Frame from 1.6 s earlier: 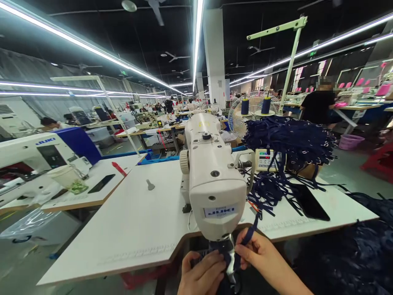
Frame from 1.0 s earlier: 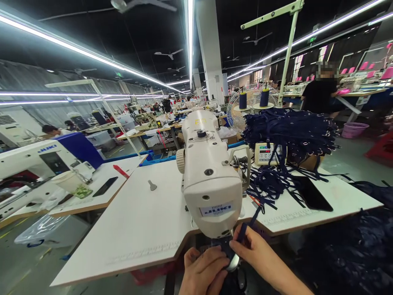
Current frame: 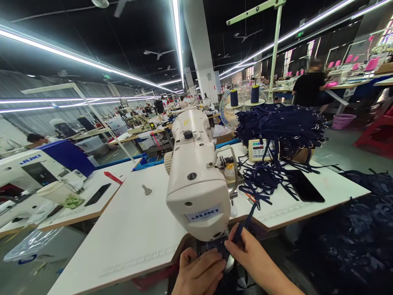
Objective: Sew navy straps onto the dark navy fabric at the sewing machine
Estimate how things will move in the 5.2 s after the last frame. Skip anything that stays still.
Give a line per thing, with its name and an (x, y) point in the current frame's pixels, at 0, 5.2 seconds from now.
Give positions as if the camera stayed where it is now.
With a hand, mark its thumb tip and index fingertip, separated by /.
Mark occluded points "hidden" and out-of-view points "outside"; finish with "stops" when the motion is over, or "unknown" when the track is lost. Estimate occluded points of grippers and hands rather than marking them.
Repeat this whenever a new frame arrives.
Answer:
dark navy fabric piece: (217, 249) (212, 265)
right hand: (227, 242)/(229, 243) (223, 254)/(225, 263)

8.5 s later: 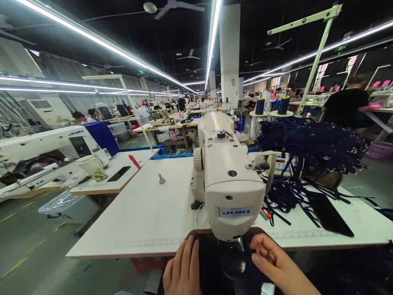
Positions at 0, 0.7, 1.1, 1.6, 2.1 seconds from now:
dark navy fabric piece: (221, 266) (220, 254) (220, 252) stops
left hand: (186, 267)/(195, 240) (234, 278)/(237, 258) (231, 267)/(234, 254) (232, 275)/(234, 254) (231, 271)/(234, 255)
right hand: (251, 252)/(252, 250) (244, 246)/(236, 235) (240, 238)/(229, 235) (240, 238)/(229, 238) (238, 239)/(231, 245)

